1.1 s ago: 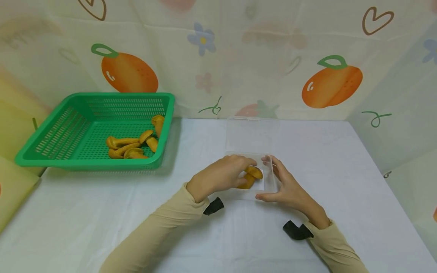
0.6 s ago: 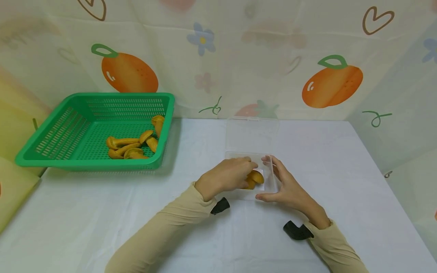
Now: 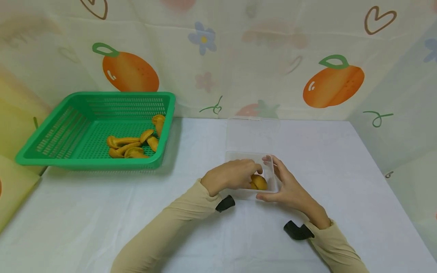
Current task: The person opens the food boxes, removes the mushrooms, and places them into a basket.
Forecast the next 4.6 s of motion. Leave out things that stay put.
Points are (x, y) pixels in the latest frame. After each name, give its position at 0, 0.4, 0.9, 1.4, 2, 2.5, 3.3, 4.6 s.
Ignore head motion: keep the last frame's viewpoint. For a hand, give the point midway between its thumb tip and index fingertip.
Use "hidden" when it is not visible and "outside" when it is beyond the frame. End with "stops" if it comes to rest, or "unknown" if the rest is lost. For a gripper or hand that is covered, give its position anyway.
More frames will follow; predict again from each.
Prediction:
yellow-brown mushroom: (257, 182) (257, 184) (259, 181) (258, 181) (245, 168) (222, 159) (183, 136) (138, 121)
left hand: (253, 184) (253, 185) (254, 179) (254, 179) (240, 166) (219, 157) (179, 134) (136, 120)

